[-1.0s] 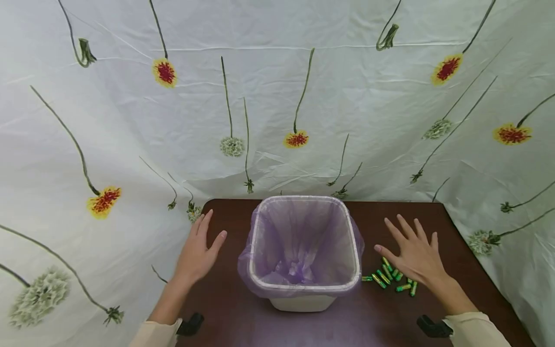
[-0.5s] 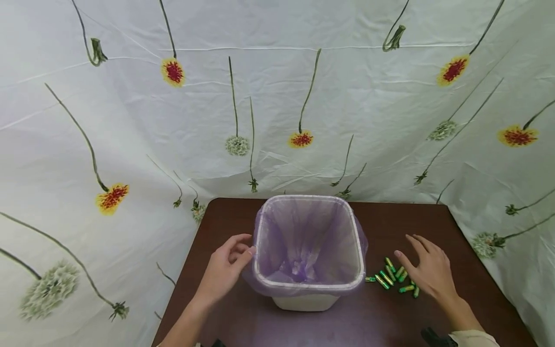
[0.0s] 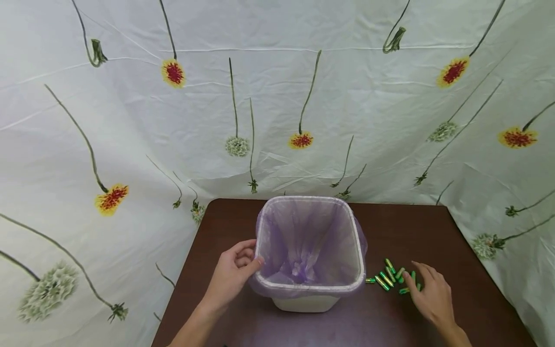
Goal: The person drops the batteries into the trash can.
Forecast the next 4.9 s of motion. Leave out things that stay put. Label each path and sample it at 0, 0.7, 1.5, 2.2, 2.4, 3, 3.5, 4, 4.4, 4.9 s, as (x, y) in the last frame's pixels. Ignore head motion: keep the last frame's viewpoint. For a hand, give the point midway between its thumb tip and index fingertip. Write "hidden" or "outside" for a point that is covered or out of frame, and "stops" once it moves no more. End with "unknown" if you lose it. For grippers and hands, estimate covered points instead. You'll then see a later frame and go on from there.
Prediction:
green and gold battery: (406, 290) (404, 291) (414, 282) (405, 248) (400, 238) (380, 220) (362, 210) (333, 203) (316, 202) (311, 270)
right hand: (395, 266) (391, 291) (397, 281) (389, 249) (385, 239) (364, 221) (346, 212) (317, 206) (300, 206) (296, 203)

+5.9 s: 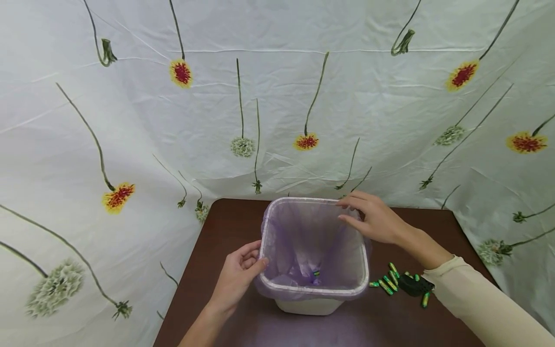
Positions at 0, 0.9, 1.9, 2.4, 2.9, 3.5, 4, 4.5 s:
green and gold battery: (426, 299) (426, 299) (426, 299) (426, 299) (426, 299) (427, 299) (432, 297) (424, 282)
right hand: (327, 213) (362, 224) (394, 253) (403, 272) (411, 294) (417, 297) (420, 295) (411, 279)

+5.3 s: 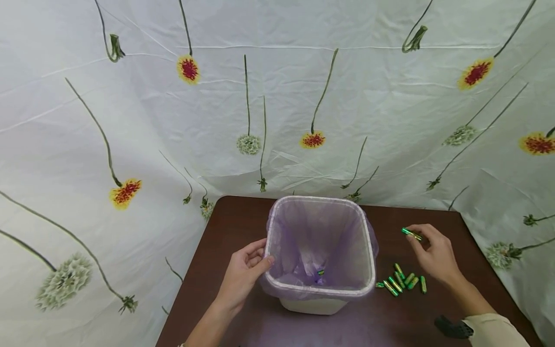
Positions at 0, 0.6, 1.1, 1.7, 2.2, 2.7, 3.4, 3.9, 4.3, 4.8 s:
green and gold battery: (412, 234) (371, 198) (332, 189) (304, 196) hidden hidden hidden hidden hidden hidden
right hand: (395, 234) (356, 199) (316, 192) (289, 196) (296, 192) (307, 196) (337, 201) (357, 207) (372, 215) (384, 237)

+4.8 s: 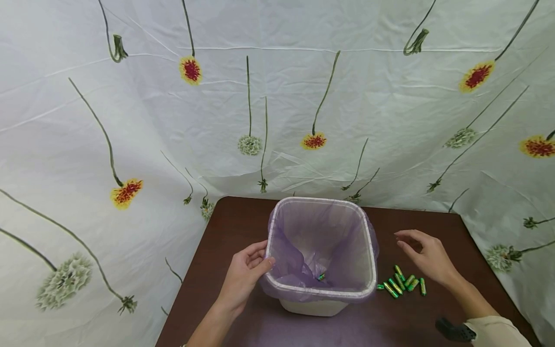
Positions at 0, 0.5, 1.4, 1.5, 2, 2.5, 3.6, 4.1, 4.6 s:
green and gold battery: (390, 289) (390, 289) (390, 289) (390, 289) (391, 291) (399, 280) (395, 231) (377, 212) (356, 205)
right hand: (385, 239) (388, 261) (379, 288) (378, 288) (377, 290) (386, 278) (383, 231) (365, 214) (345, 208)

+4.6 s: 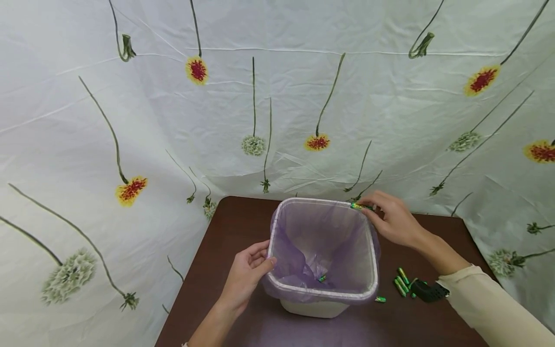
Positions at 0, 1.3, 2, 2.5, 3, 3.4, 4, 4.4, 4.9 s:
green and gold battery: (359, 206) (306, 237) hidden hidden hidden hidden hidden hidden hidden
right hand: (348, 209) (304, 198) (318, 200) (334, 205) (351, 210) (366, 216) (374, 237) (373, 252) (368, 273)

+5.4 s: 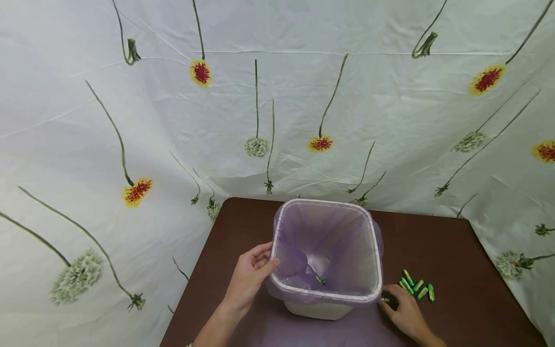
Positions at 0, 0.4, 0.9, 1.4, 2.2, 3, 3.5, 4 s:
green and gold battery: (385, 299) (386, 296) (392, 288) (398, 282) (408, 262) (405, 231) (384, 215) (354, 209)
right hand: (367, 294) (368, 295) (373, 288) (379, 281) (389, 261) (387, 231) (367, 217) (337, 211)

